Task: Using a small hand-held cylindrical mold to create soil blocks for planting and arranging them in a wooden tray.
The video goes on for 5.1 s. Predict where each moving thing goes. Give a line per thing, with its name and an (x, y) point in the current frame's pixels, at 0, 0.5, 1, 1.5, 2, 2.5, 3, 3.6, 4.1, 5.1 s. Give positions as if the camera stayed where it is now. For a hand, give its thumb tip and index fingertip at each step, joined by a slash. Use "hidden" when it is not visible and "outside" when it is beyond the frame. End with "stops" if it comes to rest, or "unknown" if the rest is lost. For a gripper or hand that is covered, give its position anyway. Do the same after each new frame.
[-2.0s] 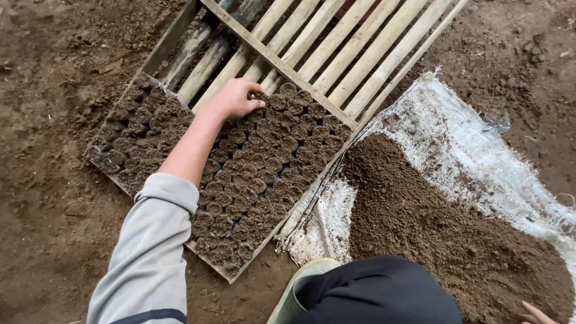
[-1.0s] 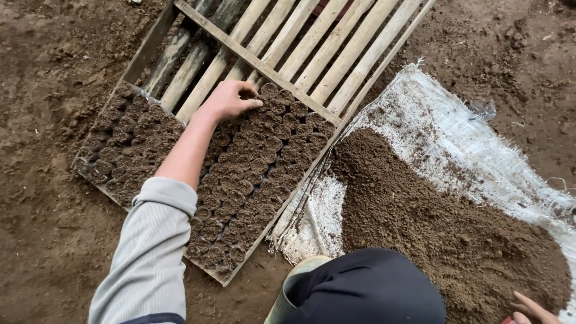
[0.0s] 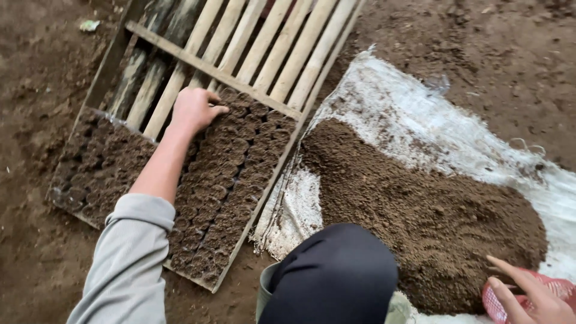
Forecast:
small clear plastic planting sleeve: hidden hidden hidden hidden hidden (538, 309) outside outside (520, 285) (537, 296)
left hand: (230, 110)/(218, 100) (292, 99)/(283, 97) (442, 186)/(467, 192) (433, 267)/(447, 250) (403, 301)/(418, 275) (415, 316)/(425, 284) outside/(526, 300) (557, 304)/(544, 302) (522, 292)/(516, 287) (542, 297)/(544, 298)
right hand: (493, 279)/(490, 254) outside/(572, 286) (499, 304)/(507, 294) (489, 293)/(491, 296) (491, 292)/(496, 284) (550, 310)/(542, 315) outside outside outside outside

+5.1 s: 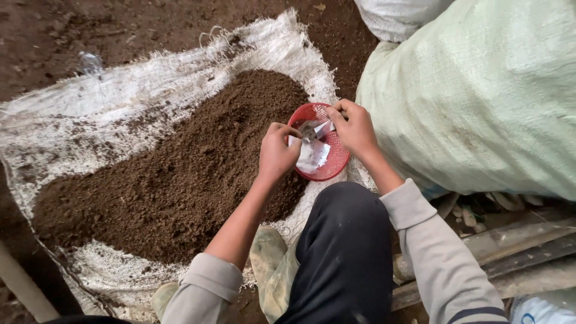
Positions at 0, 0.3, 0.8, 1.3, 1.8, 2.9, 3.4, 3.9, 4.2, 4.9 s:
small clear plastic planting sleeve: (295, 141) (287, 122) (126, 167) (53, 219) (76, 231) (106, 242) (118, 258) (124, 249) (119, 240) (86, 240)
left hand: (296, 139)/(300, 137) (280, 121)/(280, 117) (139, 187)/(136, 182) (68, 230)/(55, 200) (79, 218)/(74, 227) (87, 233)/(90, 226) (96, 270)/(108, 255) (104, 249)/(113, 245) (90, 240)/(96, 246) (56, 215)/(60, 226)
right hand: (329, 108)/(327, 115) (288, 97)/(285, 103) (114, 176)/(115, 144) (53, 213)/(54, 215) (53, 219)/(63, 226) (100, 202)/(109, 215) (80, 219)/(110, 243) (85, 208)/(113, 230) (112, 189)/(113, 207) (88, 211)/(104, 235)

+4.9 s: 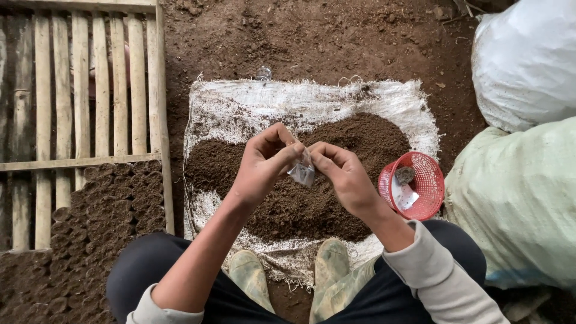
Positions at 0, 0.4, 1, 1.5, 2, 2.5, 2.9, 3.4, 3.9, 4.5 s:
small clear plastic planting sleeve: (302, 169) (296, 167) (316, 167) (318, 159) (296, 140) (287, 151) (296, 157) (313, 170) (330, 172) (325, 166)
left hand: (301, 147)/(294, 155) (302, 146)/(299, 152) (312, 171)/(309, 171) (312, 187)/(325, 170) (289, 165)/(298, 149) (289, 177)/(289, 156) (276, 178)/(299, 163) (297, 185)/(315, 181) (318, 190)/(331, 187) (312, 184)/(328, 178)
right hand: (312, 153)/(309, 172) (310, 153)/(294, 173) (317, 160)/(317, 165) (321, 148)/(322, 159) (284, 163)/(283, 148) (293, 171)/(292, 155) (315, 173)/(321, 175) (346, 146)/(340, 148) (361, 135)/(347, 144) (341, 132)/(320, 129)

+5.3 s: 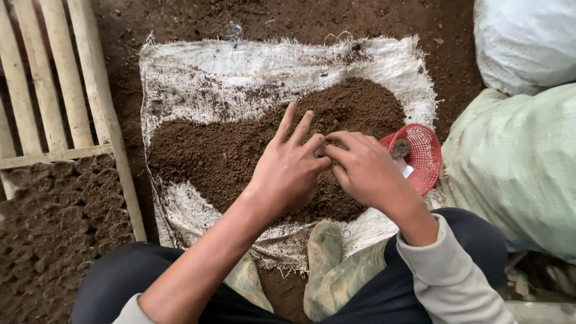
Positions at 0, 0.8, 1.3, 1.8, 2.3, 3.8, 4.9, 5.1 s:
small clear plastic planting sleeve: (321, 150) (302, 147) (291, 169) (262, 177) (275, 169) (291, 160) (303, 168) (306, 166)
left hand: (313, 173)/(323, 165) (296, 175)/(307, 159) (295, 207)/(297, 186) (270, 208)/(270, 187) (277, 202)/(281, 180) (286, 189)/(295, 170) (292, 199)/(298, 179) (293, 202)/(299, 179)
right hand: (339, 161)/(319, 149) (298, 171)/(302, 141) (323, 156)/(329, 143) (287, 168)/(287, 158) (302, 140)/(295, 149) (329, 124)/(303, 154) (310, 176)/(302, 171) (310, 166)/(309, 161)

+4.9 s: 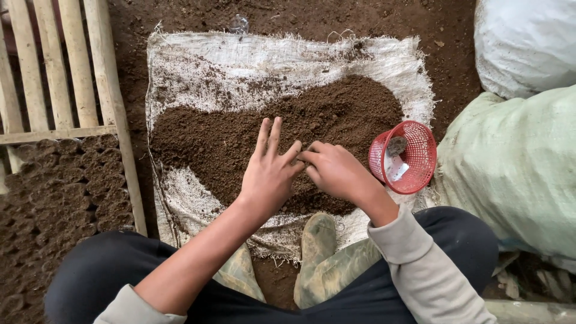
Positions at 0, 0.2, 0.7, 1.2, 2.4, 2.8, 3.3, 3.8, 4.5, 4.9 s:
small clear plastic planting sleeve: (301, 157) (304, 154) (305, 149) (300, 140) (293, 141) (293, 146) (297, 139) (297, 141) stops
left hand: (290, 186)/(296, 167) (291, 189)/(298, 167) (297, 182)/(308, 163) (302, 161)/(310, 120) (310, 158)/(297, 163) (311, 162)/(301, 164) (312, 158)/(304, 139) (306, 157)/(309, 130) (317, 162)/(319, 147) (314, 163)/(312, 154)
right hand: (308, 165)/(301, 161) (309, 154)/(308, 150) (309, 150)/(309, 158) (309, 137)/(311, 149) (309, 159)/(292, 148) (306, 154)/(298, 139) (307, 144)/(308, 143) (314, 149)/(306, 146) (323, 160)/(302, 146) (320, 164)/(293, 149)

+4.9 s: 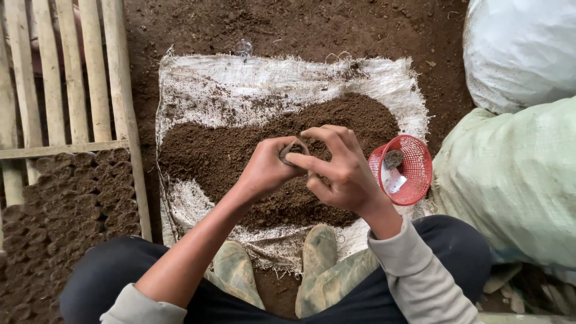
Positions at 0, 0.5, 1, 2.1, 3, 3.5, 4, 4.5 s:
left hand: (311, 170)/(309, 161) (313, 173)/(312, 164) (312, 172)/(311, 161) (306, 168)/(304, 148) (303, 162)/(311, 151) (303, 165)/(307, 152) (302, 160)/(306, 145) (294, 169)/(304, 144)
right hand: (315, 169)/(290, 155) (316, 169)/(291, 154) (315, 169)/(297, 158) (305, 158)/(304, 156) (309, 164)/(294, 159) (309, 167)/(291, 157) (294, 171)/(305, 150) (300, 169)/(309, 148)

